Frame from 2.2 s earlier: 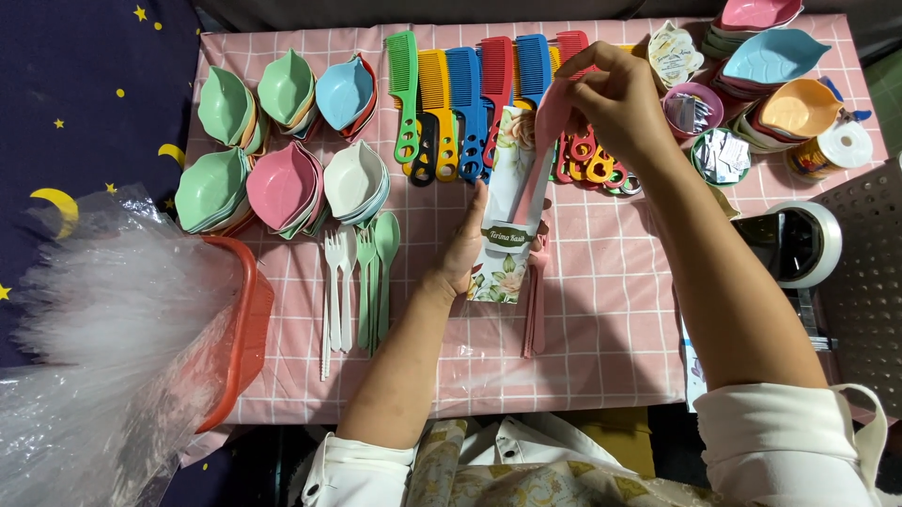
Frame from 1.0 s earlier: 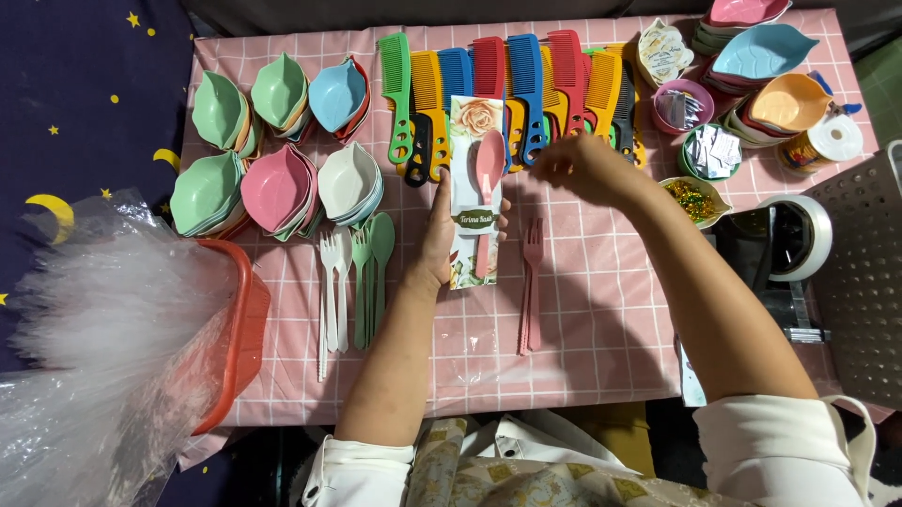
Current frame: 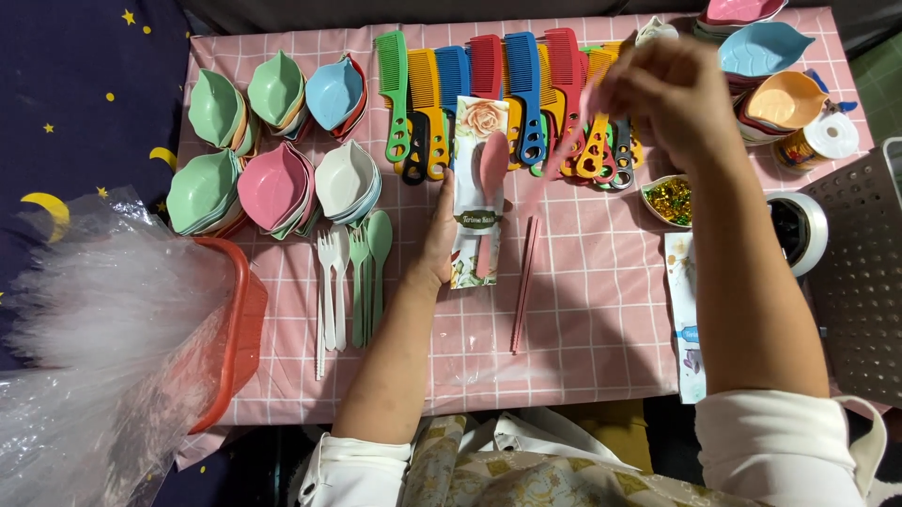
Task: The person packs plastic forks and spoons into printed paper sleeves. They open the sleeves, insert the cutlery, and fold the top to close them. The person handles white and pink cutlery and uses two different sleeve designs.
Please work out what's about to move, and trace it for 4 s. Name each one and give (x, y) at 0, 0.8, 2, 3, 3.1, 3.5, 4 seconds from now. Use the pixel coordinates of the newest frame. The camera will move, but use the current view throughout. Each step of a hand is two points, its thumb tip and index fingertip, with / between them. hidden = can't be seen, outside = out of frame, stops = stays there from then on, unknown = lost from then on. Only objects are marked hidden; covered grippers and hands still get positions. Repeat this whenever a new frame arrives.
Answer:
pink plastic fork: (568, 141) (500, 183) (485, 211) stops
pink chopsticks pair: (524, 284) (524, 284) (524, 284) (551, 226) (554, 214) (553, 187) (547, 189)
left hand: (447, 171)/(504, 188) (459, 181)/(465, 173) (456, 170)/(509, 197) (449, 166)/(499, 186) (450, 171)/(499, 191) (450, 170)/(499, 190) (451, 173)/(493, 185)
right hand: (603, 80)/(608, 86) (518, 94)/(516, 96) (515, 138)/(508, 126) (560, 162)/(555, 151) (567, 153)/(561, 128) (568, 141)/(561, 119) (549, 165)/(548, 125)

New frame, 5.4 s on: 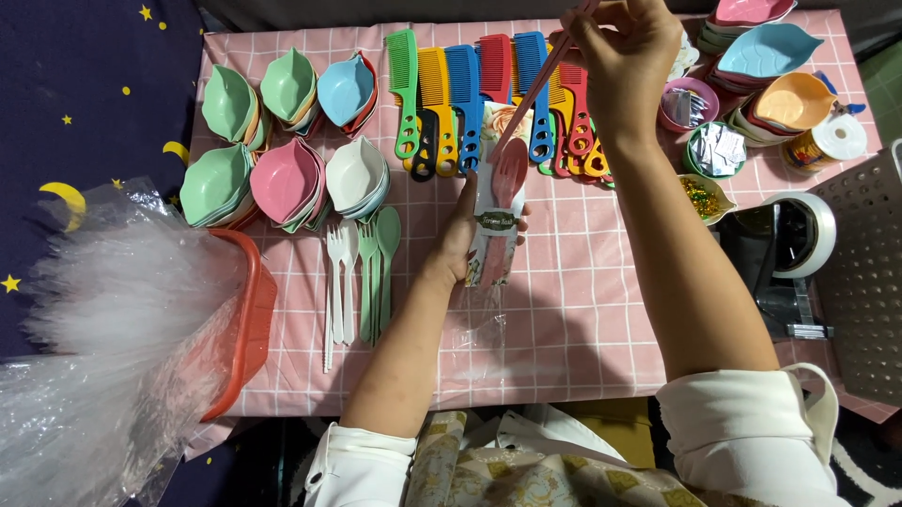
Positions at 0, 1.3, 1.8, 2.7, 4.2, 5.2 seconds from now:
floral paper sleeve: (498, 197) (488, 196) (486, 193) (491, 195) (472, 187) (481, 189)
pink plastic spoon: (500, 208) (493, 207) (490, 205) (495, 204) (482, 181) (487, 196)
pink plastic fork: (498, 215) (491, 215) (489, 212) (495, 204) (481, 187) (485, 200)
pink chopsticks pair: (537, 85) (475, 188) (474, 187) (483, 192) (462, 179) (469, 195)
clear plastic bag: (485, 303) (488, 290) (488, 289) (490, 287) (481, 282) (486, 261)
left hand: (470, 174)/(522, 186) (458, 170)/(516, 184) (450, 166)/(514, 182) (459, 170)/(518, 182) (445, 163)/(452, 163) (445, 164)/(513, 191)
right hand: (567, 9)/(572, 6) (471, 119)/(473, 111) (495, 144)/(491, 132) (495, 115)/(484, 100) (474, 261)/(487, 225) (490, 90)/(482, 82)

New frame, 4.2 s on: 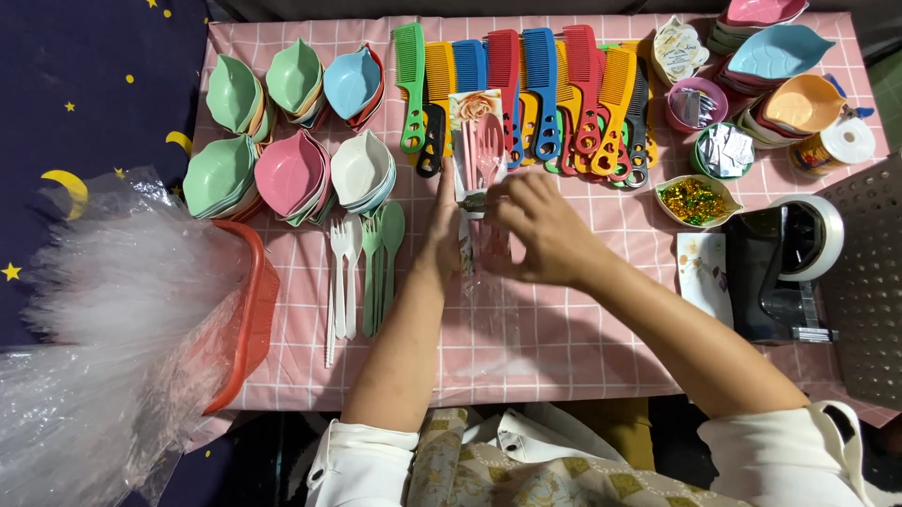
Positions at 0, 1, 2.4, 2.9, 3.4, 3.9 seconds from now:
floral paper sleeve: (479, 183) (488, 186) (529, 183) (543, 146) (550, 137) (488, 108)
pink plastic spoon: (489, 177) (494, 193) (533, 186) (548, 149) (552, 148) (501, 129)
pink plastic fork: (488, 183) (492, 197) (531, 191) (544, 154) (549, 153) (500, 137)
pink chopsticks pair: (471, 175) (478, 191) (516, 185) (530, 149) (533, 146) (480, 129)
clear plastic bag: (486, 279) (491, 258) (529, 175) (544, 135) (552, 125) (486, 98)
left hand: (453, 159)/(459, 159) (453, 160)/(520, 188) (443, 168)/(512, 156) (452, 167)/(494, 151) (523, 213)/(534, 202) (515, 182)/(510, 177)
right hand: (480, 258)/(495, 221) (501, 85)/(492, 77) (554, 91)/(560, 88) (581, 77)/(596, 76) (628, 17)/(652, 0) (533, 175)/(529, 160)

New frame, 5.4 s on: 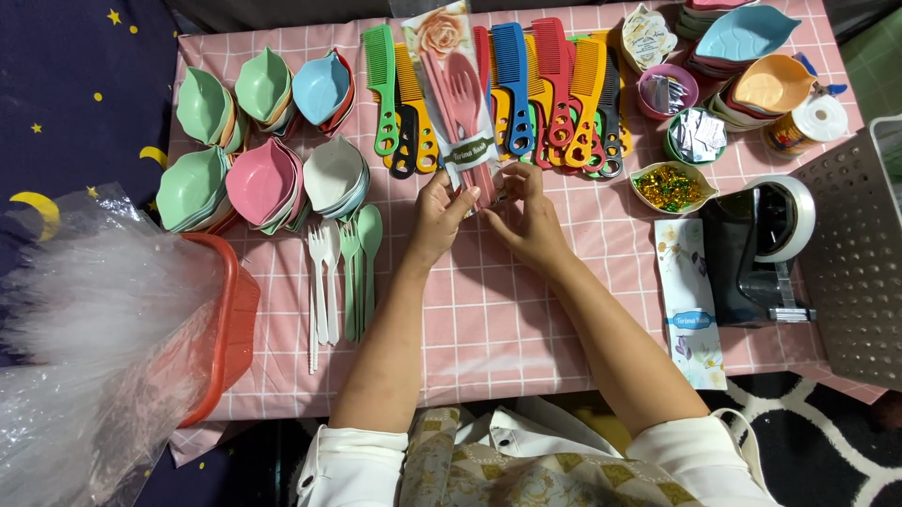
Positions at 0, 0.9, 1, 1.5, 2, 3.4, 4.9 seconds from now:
floral paper sleeve: (455, 108) (511, 134) (509, 138) (518, 149) (523, 169) (506, 120) (520, 121)
pink plastic spoon: (471, 127) (513, 147) (511, 149) (522, 157) (526, 176) (509, 129) (522, 130)
pink plastic fork: (469, 135) (509, 151) (508, 153) (519, 161) (523, 180) (506, 132) (519, 133)
pink chopsticks pair: (450, 127) (495, 145) (494, 148) (503, 157) (510, 176) (493, 129) (505, 130)
clear plastic bag: (454, 103) (512, 123) (510, 127) (519, 139) (523, 160) (508, 106) (522, 109)
left hand: (486, 181)/(479, 174) (493, 202)/(503, 189) (493, 203)/(500, 187) (501, 207)/(498, 170) (506, 181)/(496, 143) (478, 81)/(484, 77) (492, 70)/(476, 78)
right hand: (482, 211)/(504, 172) (553, 109)/(529, 102) (550, 119)/(530, 110) (553, 118)/(547, 116) (557, 126)/(567, 110) (539, 75)/(528, 81) (572, 59)/(596, 56)

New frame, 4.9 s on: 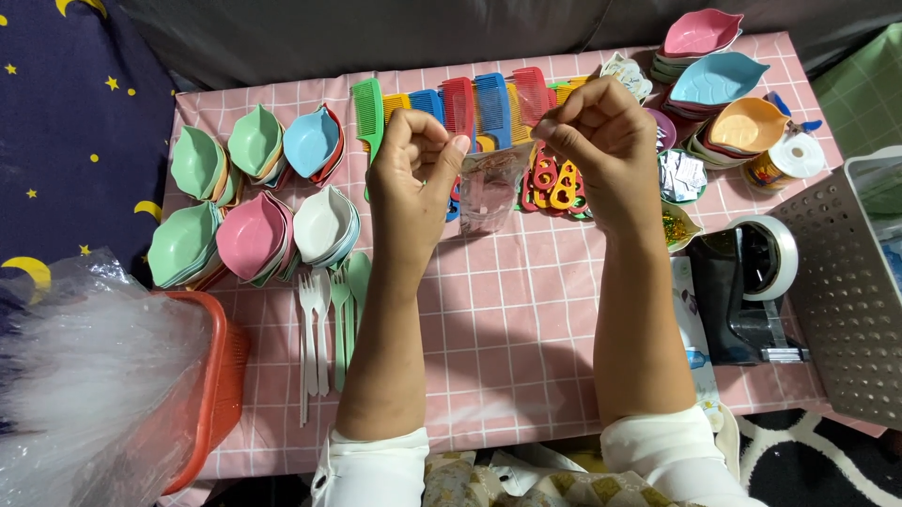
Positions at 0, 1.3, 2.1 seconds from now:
left hand: (462, 138)/(447, 146) (473, 169)/(486, 127) (466, 162)/(474, 161)
right hand: (539, 125)/(561, 122) (544, 147)/(532, 124) (527, 160)/(534, 163)

